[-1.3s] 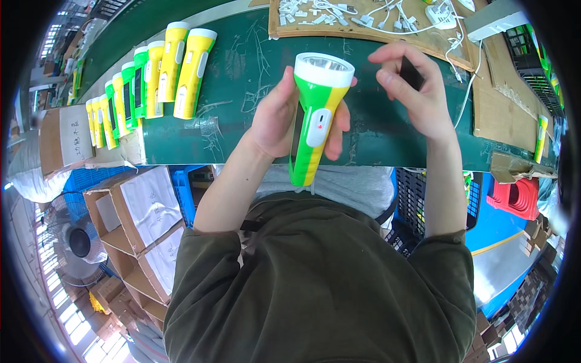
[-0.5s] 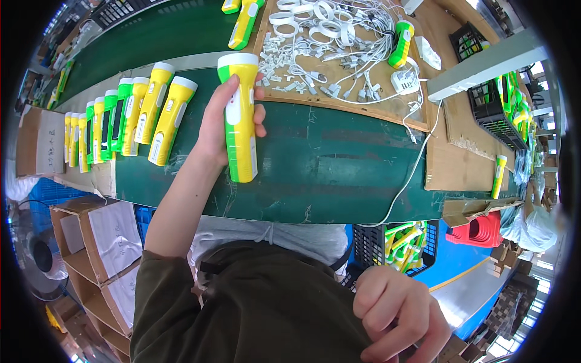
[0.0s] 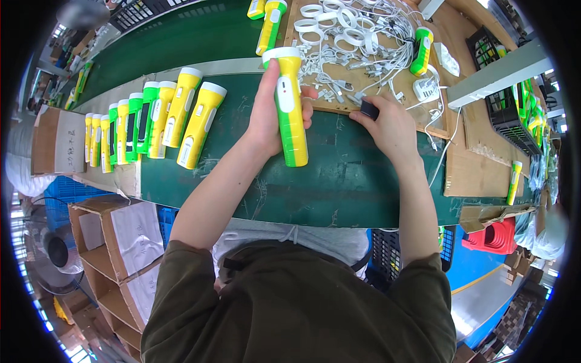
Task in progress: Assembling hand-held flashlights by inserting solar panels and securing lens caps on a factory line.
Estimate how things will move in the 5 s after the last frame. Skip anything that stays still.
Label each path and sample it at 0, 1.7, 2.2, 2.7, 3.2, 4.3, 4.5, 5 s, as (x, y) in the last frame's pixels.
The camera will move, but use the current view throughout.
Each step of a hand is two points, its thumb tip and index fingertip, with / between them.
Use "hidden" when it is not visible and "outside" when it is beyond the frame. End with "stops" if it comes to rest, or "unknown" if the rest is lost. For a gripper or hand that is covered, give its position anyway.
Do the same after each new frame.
green and yellow flashlight: (289, 107) (364, 113) (350, 106) (403, 84) (394, 76) (500, 128) (498, 172) (502, 180)
green and yellow flashlight: (257, 8) (257, 8) (257, 8) (257, 8) outside (230, 88) (277, 90) (262, 98)
small black solar panel: (369, 110) (389, 112) (387, 108) hidden hidden hidden hidden hidden
left hand: (269, 61)/(304, 72) (348, 66)/(349, 79) (329, 55)/(338, 72) (336, 27)/(325, 27) (264, 13)/(249, 9) (241, 54)/(230, 30) (269, 51)/(272, 37) (255, 59)/(277, 54)
right hand: (360, 112)/(370, 101) (372, 107)/(376, 107) (375, 101)/(379, 100) (371, 107)/(376, 96) (367, 107)/(375, 97) (474, 138)/(471, 132) (495, 172)/(489, 173) (496, 153)/(496, 149)

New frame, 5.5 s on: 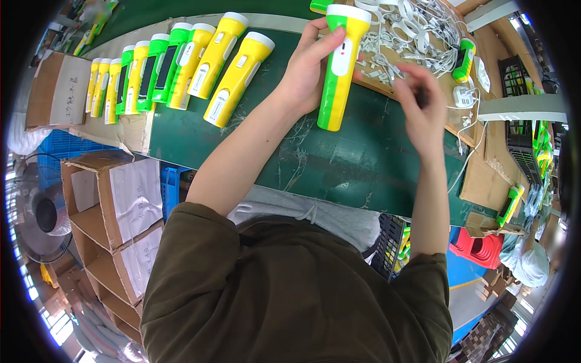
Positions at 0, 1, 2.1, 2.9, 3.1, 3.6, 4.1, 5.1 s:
green and yellow flashlight: (340, 68) (361, 90) (417, 82) (402, 82) (398, 74) (394, 68) (361, 61) (412, 81)
small black solar panel: (421, 96) (422, 95) (437, 96) (430, 92) (429, 86) (398, 104) (362, 125) (426, 91)
white charging cable: hidden (408, 69) (411, 81) (406, 76) hidden hidden hidden (406, 74)
left hand: (334, 28)/(342, 27) (345, 60)/(363, 78) (398, 61)/(394, 56) (381, 56)/(388, 69) (377, 46)/(382, 54) (383, 54)/(371, 45) (329, 21)/(354, 35) (402, 93)/(392, 65)
right hand: (392, 84)/(396, 70) (421, 89)/(421, 81) (415, 79)/(418, 79) (413, 74)/(415, 73) (417, 78)/(425, 70) (374, 96)/(383, 92) (348, 128)/(363, 114) (415, 88)/(418, 76)

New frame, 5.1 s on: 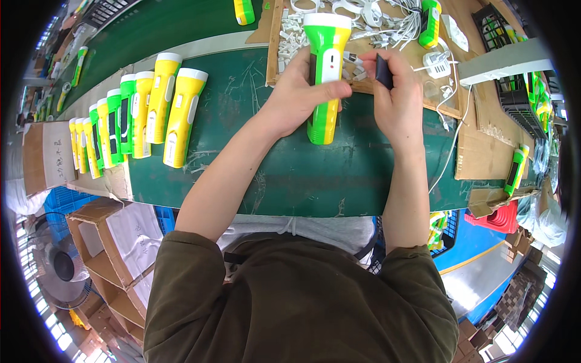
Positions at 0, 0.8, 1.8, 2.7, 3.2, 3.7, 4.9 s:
green and yellow flashlight: (326, 79) (324, 82) (328, 80) (496, 137) (507, 169) (511, 174) (511, 174)
green and yellow flashlight: (183, 117) (183, 117) (183, 117) (183, 117) (182, 103) (267, 92) (329, 87)
small black solar panel: (384, 72) (374, 75) (363, 87) (487, 145) (474, 137) (452, 125) (381, 80)
left hand: (350, 85)/(337, 53) (348, 92)/(315, 50) (327, 58)/(340, 45) (298, 78)/(297, 61) (194, 123)/(167, 115) (272, 57)/(287, 63) (344, 105)/(319, 83)
right hand: (370, 72)/(370, 57) (350, 63)/(366, 63) (328, 84)/(344, 57) (480, 139)/(490, 135) (509, 169)/(517, 164) (437, 107)/(425, 95) (349, 72)/(353, 59)

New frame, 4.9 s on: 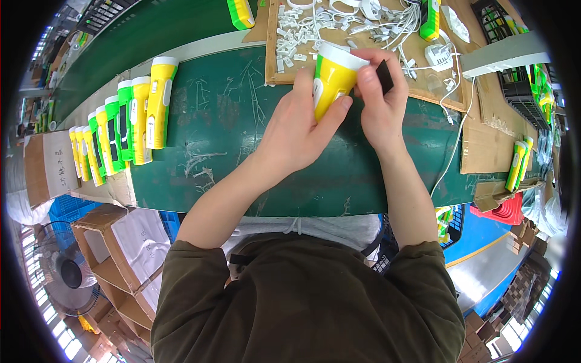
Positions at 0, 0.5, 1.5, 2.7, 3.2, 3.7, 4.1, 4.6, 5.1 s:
green and yellow flashlight: (330, 86) (310, 109) (291, 84) (294, 85) (294, 79) (297, 87) (300, 90) (314, 95) (324, 97)
small black solar panel: (384, 77) (367, 93) (329, 127) (351, 95) (378, 66) (377, 70) (388, 68) (403, 84) (387, 85)
white charging cable: hidden hidden hidden hidden hidden (359, 58) (367, 52) (370, 65) (352, 77)
left hand: (346, 104)/(320, 81) (309, 72)/(331, 97) (298, 58)/(302, 50) (293, 54)/(308, 57) (274, 49)/(307, 47) (271, 50)/(317, 62) (276, 52)/(321, 66) (312, 67)/(323, 59) (349, 107)/(320, 63)
right hand: (350, 69)/(353, 56) (353, 85)/(357, 64) (314, 138)/(323, 120) (321, 96)/(329, 83) (362, 64)/(372, 52) (365, 72)/(374, 61) (375, 70)/(377, 54) (376, 70)/(382, 64) (359, 81)/(368, 73)

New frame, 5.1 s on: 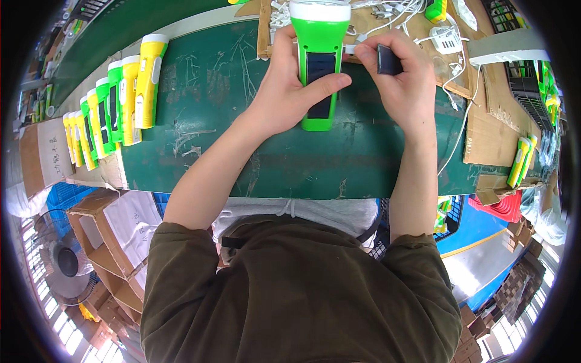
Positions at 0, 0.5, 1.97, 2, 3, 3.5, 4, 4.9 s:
green and yellow flashlight: (319, 67) (320, 71) (316, 70) (316, 70) (316, 71) (307, 73) (312, 76) (275, 118)
small black solar panel: (389, 60) (385, 59) (379, 54) (379, 53) (380, 54) (385, 70) (387, 69) (398, 49)
left hand: (346, 80)/(316, 34) (345, 78)/(317, 38) (342, 69)/(321, 46) (342, 69)/(321, 46) (340, 67)/(323, 42) (306, 57)/(325, 35) (309, 68)/(337, 41) (292, 150)/(292, 96)
right hand: (358, 54)/(368, 46) (356, 54)/(366, 47) (351, 48)/(362, 47) (351, 48)/(362, 47) (352, 51)/(362, 46) (358, 55)/(365, 45) (358, 56)/(366, 48) (377, 36)/(377, 24)

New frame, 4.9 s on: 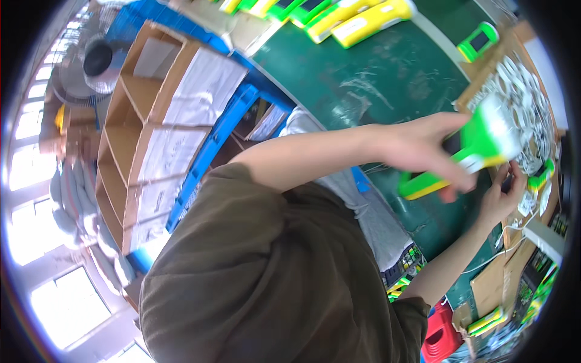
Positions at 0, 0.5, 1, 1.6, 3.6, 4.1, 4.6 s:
green and yellow flashlight: (458, 156) (247, 154) hidden hidden hidden hidden hidden
left hand: (460, 184)/(470, 154) (254, 157)/(255, 156) (255, 131)/(253, 130) (284, 168)/(287, 166) unknown
right hand: (505, 164)/(511, 159) (498, 153)/(501, 150) (499, 155)/(502, 156) (496, 156)/(500, 158) unknown

